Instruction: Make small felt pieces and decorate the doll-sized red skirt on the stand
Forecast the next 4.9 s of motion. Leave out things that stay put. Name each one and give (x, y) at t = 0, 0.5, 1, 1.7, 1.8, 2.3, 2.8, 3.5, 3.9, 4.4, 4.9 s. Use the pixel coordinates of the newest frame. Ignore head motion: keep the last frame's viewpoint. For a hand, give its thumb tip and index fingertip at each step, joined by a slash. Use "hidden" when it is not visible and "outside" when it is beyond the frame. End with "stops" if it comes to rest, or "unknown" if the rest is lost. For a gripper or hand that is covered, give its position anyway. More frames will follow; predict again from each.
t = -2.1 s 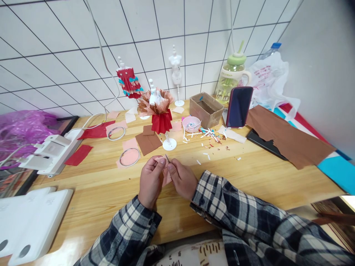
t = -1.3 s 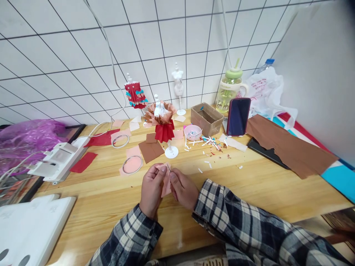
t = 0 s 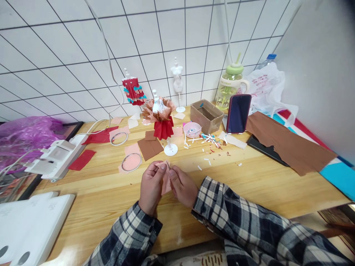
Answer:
long pink felt strip: (166, 181) (167, 181) (165, 182) (165, 182) (165, 182) (168, 182) (166, 181) (152, 166) (174, 171) (175, 179) (163, 169)
small black thread snips: (168, 166) (168, 166) (168, 168) (167, 167) (167, 168) (169, 165) (169, 170) (186, 150) (183, 164) (183, 164) (182, 167)
left hand: (165, 165)/(164, 165) (165, 166)/(163, 165) (164, 165)/(163, 165) (163, 165)/(163, 165) (164, 166)/(164, 166) (167, 168)/(166, 168) (165, 167)/(165, 168) (137, 159)/(137, 160) (177, 203)/(176, 191) (173, 173)/(176, 173) (160, 166)/(159, 159)
right hand: (170, 170)/(170, 180) (170, 170)/(169, 179) (169, 170)/(171, 184) (168, 172)/(169, 182) (168, 172)/(170, 182) (170, 169)/(172, 180) (170, 168)/(171, 181) (184, 157)/(185, 159) (173, 168)/(179, 170) (172, 175)/(176, 172) (170, 176)/(172, 172)

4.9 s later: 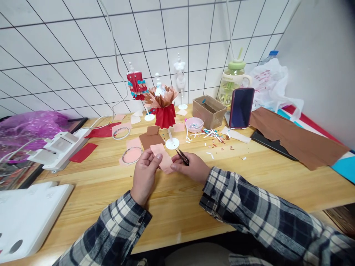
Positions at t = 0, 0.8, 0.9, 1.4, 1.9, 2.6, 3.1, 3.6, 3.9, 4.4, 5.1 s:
small black thread snips: (183, 157) (192, 147) (194, 145) (174, 161) stops
left hand: (161, 154)/(159, 148) (166, 156)/(165, 149) (167, 157)/(164, 147) (167, 157)/(160, 144) (170, 159)/(163, 145) (170, 160)/(163, 144) (171, 161)/(164, 145) (172, 161)/(161, 142) (172, 161)/(162, 142) (168, 159)/(161, 143) (168, 158)/(159, 142)
right hand: (171, 166)/(172, 163) (184, 150)/(183, 150) (189, 149)/(187, 140) (175, 161)/(173, 170) (173, 162)/(175, 171) (174, 161)/(174, 171) (173, 161)/(174, 171) (174, 161)/(174, 170) (173, 161)/(175, 171) (174, 161)/(174, 170) (174, 161)/(176, 174)

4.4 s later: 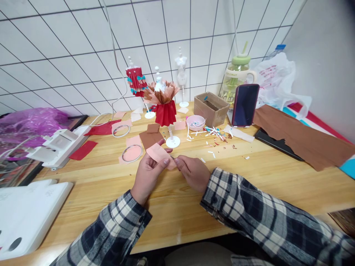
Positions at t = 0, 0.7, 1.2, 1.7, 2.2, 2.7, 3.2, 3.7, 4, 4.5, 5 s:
left hand: (169, 158)/(161, 141) (168, 157)/(159, 140) (171, 159)/(161, 140) (172, 160)/(162, 141) (173, 160)/(161, 141) (176, 161)/(162, 140) (176, 161)/(161, 140) (176, 162)/(163, 141) (175, 162)/(162, 140) (171, 159)/(159, 140) (177, 163)/(164, 141)

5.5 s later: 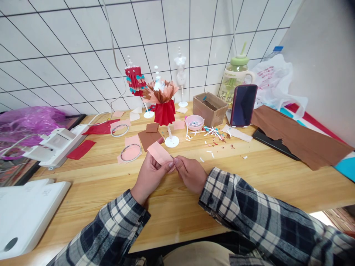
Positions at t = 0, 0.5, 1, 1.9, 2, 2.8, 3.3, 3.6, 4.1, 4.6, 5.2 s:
long pink felt strip: (161, 154) (160, 155) (164, 156) (157, 153) (158, 153) (160, 153) (160, 153) (160, 153) (159, 153) (154, 154) (157, 158)
small black thread snips: (173, 158) (176, 154) (185, 155) (173, 162) (173, 162) (173, 161) (174, 160) (173, 159) (184, 156) (181, 158) (189, 156)
left hand: (176, 162)/(164, 140) (174, 161)/(160, 139) (178, 166)/(168, 143) (165, 153)/(155, 138) (166, 154)/(156, 138) (168, 154)/(156, 138) (169, 155)/(157, 138) (169, 156)/(157, 139) (170, 157)/(158, 139) (148, 145)/(143, 134) (129, 146)/(138, 142)
right hand: (173, 159)/(175, 171) (177, 153)/(176, 162) (174, 161)/(175, 162) (174, 159)/(176, 168) (174, 159)/(175, 168) (173, 158)/(175, 168) (174, 158)/(175, 167) (174, 158)/(175, 166) (172, 161)/(173, 158) (175, 164)/(175, 164) (182, 159)/(179, 157)

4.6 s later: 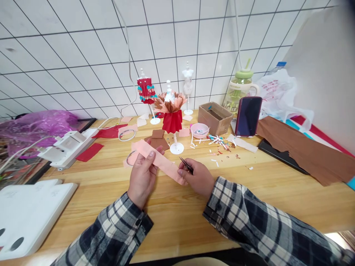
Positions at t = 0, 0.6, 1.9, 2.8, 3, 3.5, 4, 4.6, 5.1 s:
long pink felt strip: (160, 160) (163, 164) (150, 167) (151, 152) (159, 153) (162, 161) (177, 164) (169, 157) (174, 161)
small black thread snips: (186, 166) (194, 164) (208, 152) stops
left hand: (155, 151)/(150, 140) (137, 151)/(145, 147) (133, 153)/(137, 135) (140, 148)/(143, 149) (144, 147)/(147, 148) (150, 147)/(150, 150) (162, 150)/(166, 146) (163, 162)/(166, 172) (173, 180)/(180, 167)
right hand: (180, 172)/(180, 171) (186, 166)/(184, 164) (161, 194)/(151, 176) (159, 156)/(157, 151) (161, 146)/(158, 147) (162, 155)/(160, 155) (179, 156)/(179, 156) (176, 161)/(175, 162) (182, 156)/(185, 163)

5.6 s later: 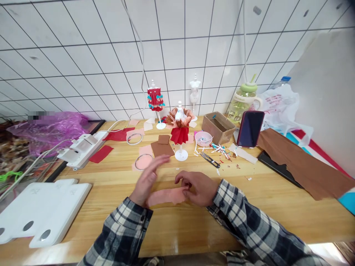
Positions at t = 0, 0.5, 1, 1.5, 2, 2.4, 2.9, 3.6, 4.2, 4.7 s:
long pink felt strip: (168, 196) (181, 179) (181, 176) (174, 183) (176, 184) (177, 184) (177, 188) (177, 191) (178, 189) (180, 189)
left hand: (157, 170)/(167, 161) (182, 182)/(180, 186) (180, 179)/(178, 182) (177, 175)/(178, 176) (179, 174)/(179, 174) (179, 175)/(177, 177) (182, 180)/(180, 171) (182, 179)/(180, 181) (178, 173)/(177, 171) (172, 168)/(179, 168)
right hand: (188, 193)/(177, 185) (185, 178)/(181, 170) (186, 170)/(183, 169) (181, 173)/(178, 165) (181, 175)/(181, 174) (181, 176)/(180, 171) (185, 168)/(183, 171) (185, 169)/(184, 169) (181, 176)/(182, 173) (187, 177)/(181, 174)

